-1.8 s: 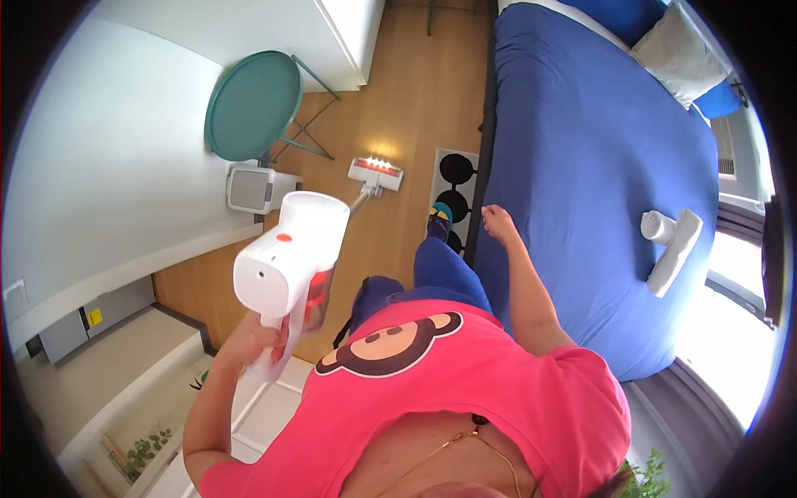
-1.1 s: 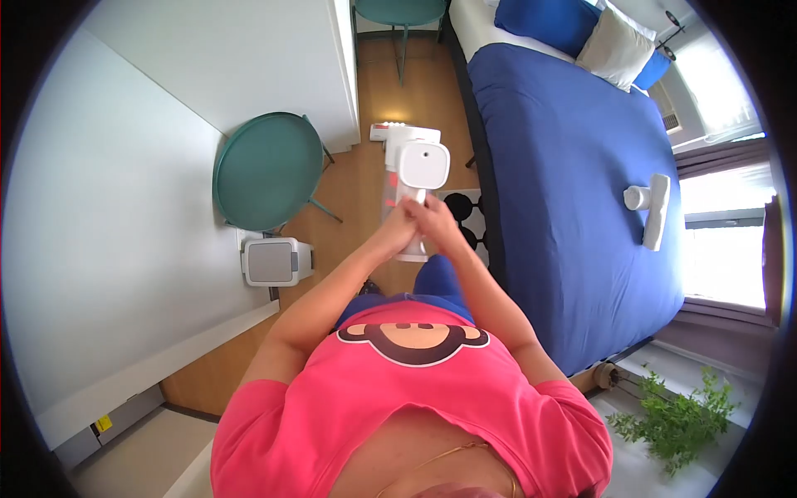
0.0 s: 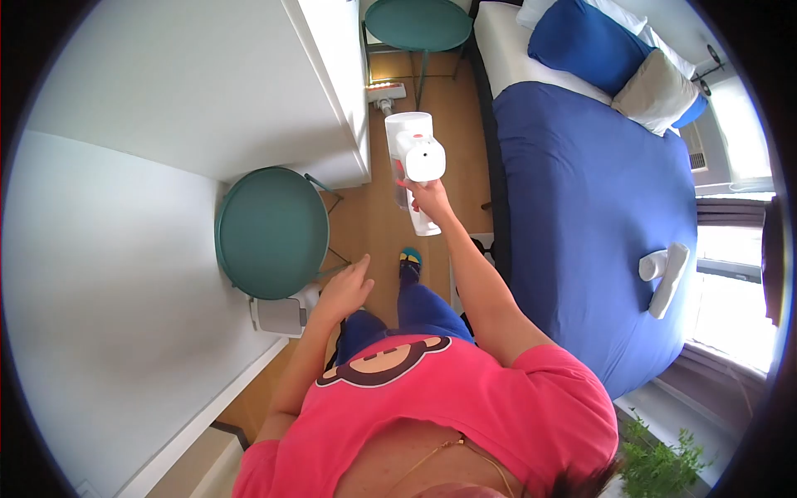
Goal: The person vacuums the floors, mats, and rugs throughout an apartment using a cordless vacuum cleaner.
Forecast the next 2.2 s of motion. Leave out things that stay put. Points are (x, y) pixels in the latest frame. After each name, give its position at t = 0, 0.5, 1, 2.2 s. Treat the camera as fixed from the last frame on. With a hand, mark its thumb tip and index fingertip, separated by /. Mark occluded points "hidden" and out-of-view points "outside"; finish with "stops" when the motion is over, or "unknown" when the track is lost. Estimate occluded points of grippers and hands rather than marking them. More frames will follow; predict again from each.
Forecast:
white cordless stick vacuum: (412, 143) (423, 278) (430, 396) (482, 188)
left hand: (369, 282)/(364, 256) (333, 334)/(334, 309) (333, 359)/(337, 339) (353, 181)/(348, 157)
right hand: (406, 182)/(414, 174) (422, 320)/(434, 304) (428, 429)/(432, 424) (467, 221)/(472, 223)

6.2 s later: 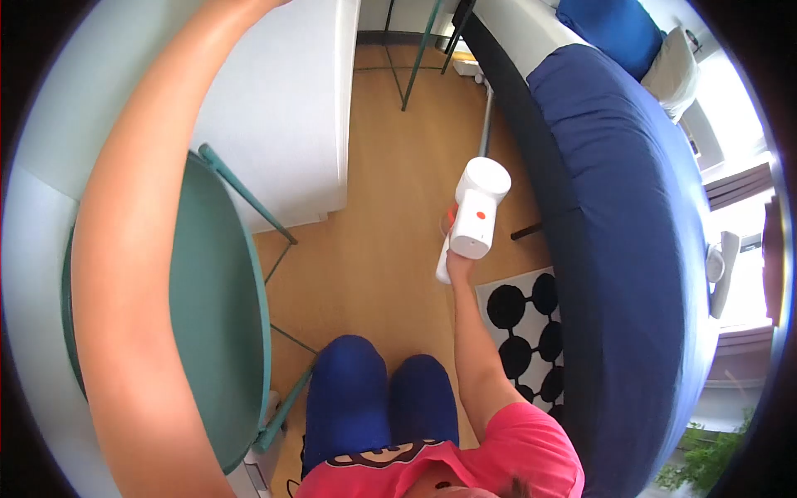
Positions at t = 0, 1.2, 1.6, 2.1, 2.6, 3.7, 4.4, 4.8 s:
white cordless stick vacuum: hidden (413, 308) (435, 225) (410, 241) (448, 194) (399, 216) (330, 402) (302, 457)

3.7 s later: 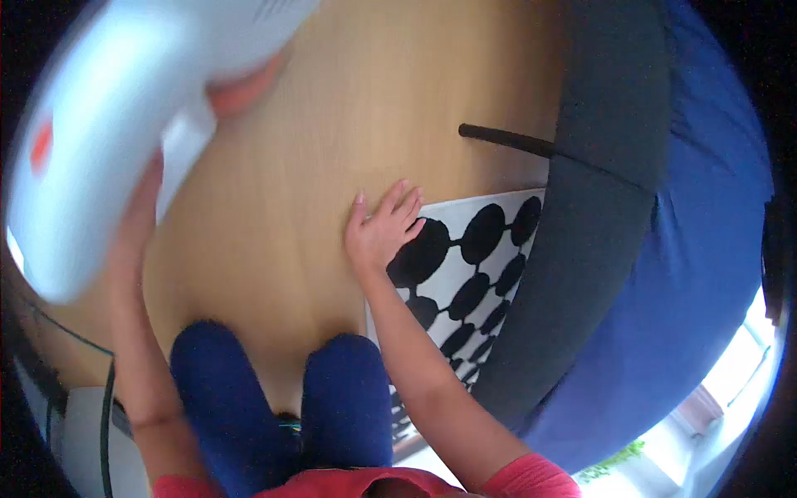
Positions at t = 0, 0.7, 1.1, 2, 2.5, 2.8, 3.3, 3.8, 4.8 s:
white cordless stick vacuum: (174, 50) hidden hidden hidden (308, 55) (443, 10) outside (160, 470) hidden
right hand: (364, 199)/(408, 185) (268, 450)/outside outside (486, 213)/(593, 169) (342, 269)/(414, 231) (347, 266)/(412, 228) (353, 269)/(418, 231) (430, 336)/(438, 302) outside

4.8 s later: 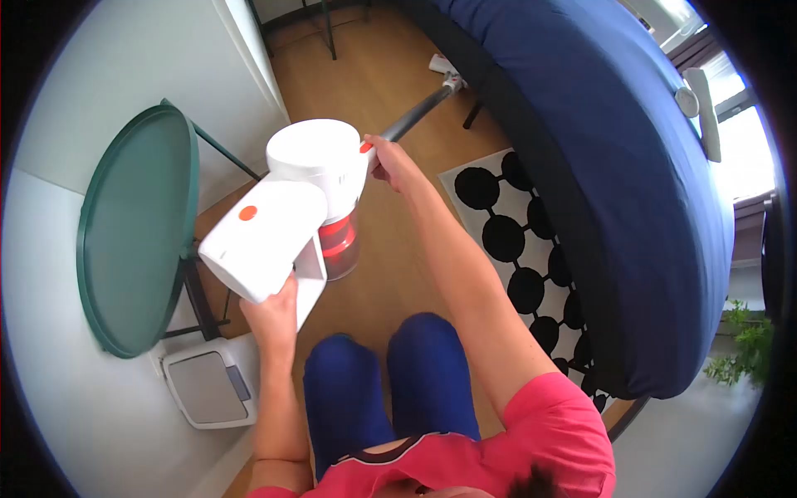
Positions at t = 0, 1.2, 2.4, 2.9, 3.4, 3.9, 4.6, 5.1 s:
right hand: (367, 137)/(361, 155) outside unknown

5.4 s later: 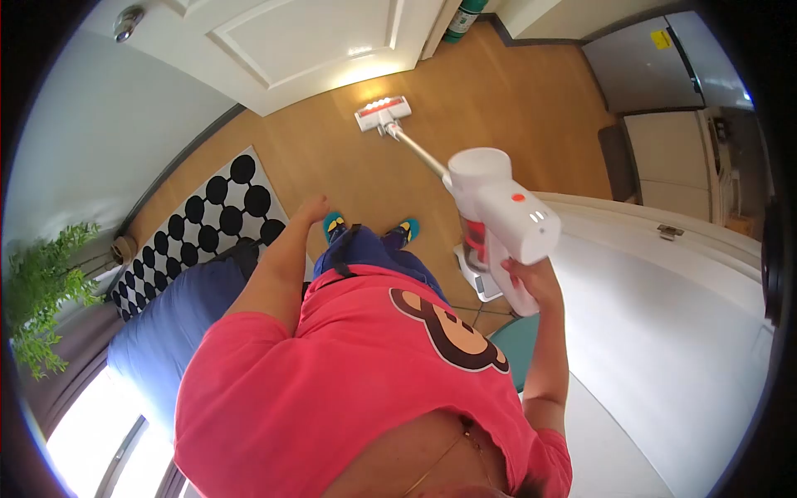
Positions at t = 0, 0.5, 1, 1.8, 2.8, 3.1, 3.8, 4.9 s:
white cordless stick vacuum: (484, 193) (420, 138) (432, 213) (480, 292) (337, 196) (342, 210) (498, 198) (510, 62)
left hand: (327, 202)/(326, 199) (299, 235)/(299, 233) (287, 224)/(287, 221) (441, 266)/(448, 260) (328, 196)/(330, 184) (339, 202)/(345, 193) (467, 177)/(473, 177) (508, 57)/(508, 62)
right hand: (508, 266)/(511, 253) (437, 201)/(442, 183) (446, 285)/(452, 280) (492, 367)/(491, 346) (342, 251)/(350, 218) (354, 270)/(368, 239) (497, 238)/(507, 231) (508, 72)/(512, 73)

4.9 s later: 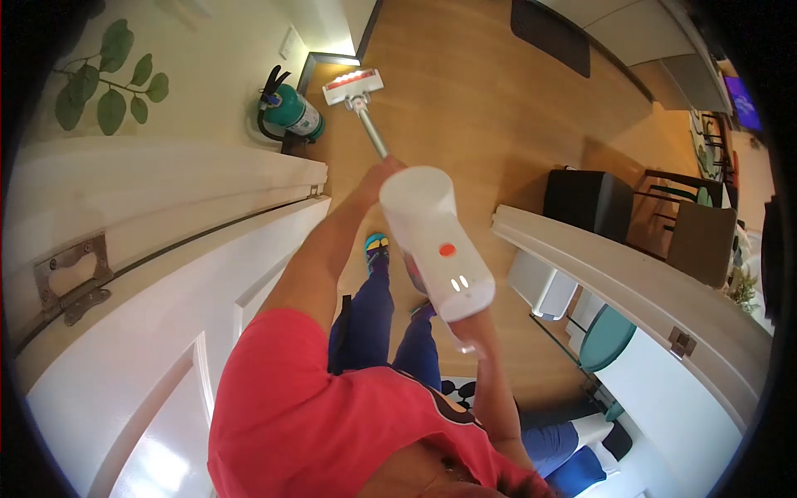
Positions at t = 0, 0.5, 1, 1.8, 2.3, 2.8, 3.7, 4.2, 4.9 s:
white cordless stick vacuum: (422, 220) (503, 344) (494, 266) (566, 113) (551, 43) (531, 11) (555, 27) outside (530, 27)
left hand: (405, 173)/(410, 175) (454, 295)/(464, 288) (456, 220)/(462, 221) (540, 99)/(536, 100) (526, 33)/(524, 37) (513, 8)/(512, 10) (498, 22)/(502, 23) outside (472, 19)/(477, 19)
right hand: (446, 307)/(448, 288) (502, 421)/(506, 411) (479, 348)/(477, 348) (593, 146)/(595, 143) (563, 38)/(565, 35) (533, 8)/(537, 7) (588, 27)/(592, 31) outside (551, 31)/(553, 38)

